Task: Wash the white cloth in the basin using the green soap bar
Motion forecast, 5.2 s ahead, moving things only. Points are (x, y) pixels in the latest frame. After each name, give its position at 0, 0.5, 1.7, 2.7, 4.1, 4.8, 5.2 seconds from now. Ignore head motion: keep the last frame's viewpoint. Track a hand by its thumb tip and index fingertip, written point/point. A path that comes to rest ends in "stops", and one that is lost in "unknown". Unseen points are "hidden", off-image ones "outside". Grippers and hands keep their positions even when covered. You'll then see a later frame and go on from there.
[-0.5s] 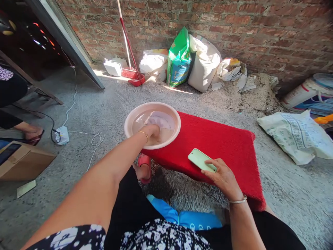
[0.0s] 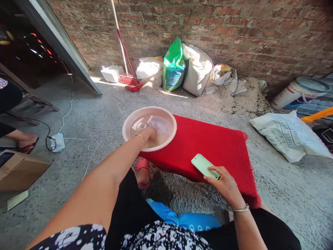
pale green soap bar: (205, 167) (209, 170) (191, 147) (186, 150) (180, 158) (208, 164) (180, 162)
right hand: (205, 175)/(206, 169) (207, 179)/(211, 171) (188, 151)/(192, 146) (182, 154)/(187, 149) (178, 165)/(181, 159) (204, 169)/(209, 164) (177, 170)/(181, 163)

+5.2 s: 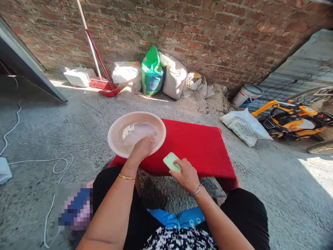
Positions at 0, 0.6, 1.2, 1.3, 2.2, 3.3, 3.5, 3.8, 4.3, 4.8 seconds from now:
pale green soap bar: (173, 163) (199, 161) (216, 163) (209, 161) (168, 167) (212, 165) (195, 156) (206, 161) (202, 162) (169, 162)
left hand: (153, 142)/(155, 141) (153, 143)/(155, 141) (154, 143)/(155, 143) (154, 143)/(155, 142) (154, 142)/(156, 143) (154, 145)/(153, 146) (153, 144)/(154, 144) (147, 138)/(140, 123) (144, 138)/(141, 129) (148, 140)/(148, 143)
right hand: (172, 172)/(174, 164) (196, 167)/(199, 161) (211, 167)/(216, 163) (206, 166)/(210, 162) (168, 176)/(169, 169) (208, 171)/(211, 166) (191, 162)/(194, 157) (202, 166)/(205, 162) (197, 167)/(202, 163) (169, 170)/(169, 163)

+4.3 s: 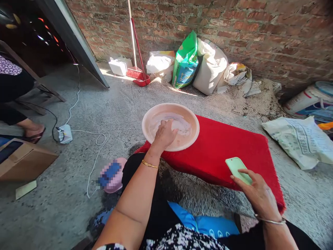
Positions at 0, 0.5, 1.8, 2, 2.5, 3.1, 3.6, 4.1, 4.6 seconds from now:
pale green soap bar: (239, 171) (197, 160) (245, 171) (207, 167) (232, 180) (230, 181) (270, 190) (278, 192) (255, 184)
left hand: (176, 129)/(173, 120) (179, 132)/(178, 135) (196, 144)/(192, 137) (194, 147)/(193, 136) stops
right hand: (232, 175)/(237, 172) (196, 169)/(197, 162) (240, 178)/(243, 171) (207, 176)/(209, 167) (231, 190)/(232, 180) (228, 191)/(231, 182) (263, 197)/(268, 192) (269, 195)/(276, 193) (250, 194)/(253, 186)

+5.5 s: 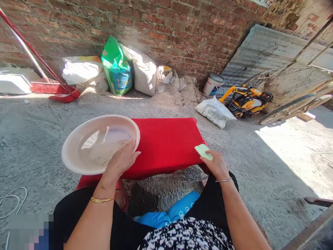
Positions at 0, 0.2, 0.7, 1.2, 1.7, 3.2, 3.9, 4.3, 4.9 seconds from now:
pale green soap bar: (204, 152) (180, 152) (173, 149) (177, 144) (161, 144) (150, 157) (159, 153) (151, 163) (145, 168)
left hand: (139, 151)/(137, 142) (139, 152)/(137, 143) (137, 155)/(136, 146) (133, 155)/(136, 149) (129, 158)/(134, 149) (139, 154)/(135, 151) stops
right hand: (202, 157)/(205, 153) (180, 158)/(182, 152) (173, 156)/(175, 151) (174, 150)/(177, 146) (160, 151)/(162, 145) (151, 164)/(152, 158) (158, 160)/(161, 153) (152, 170)/(154, 162) (148, 176)/(149, 168)

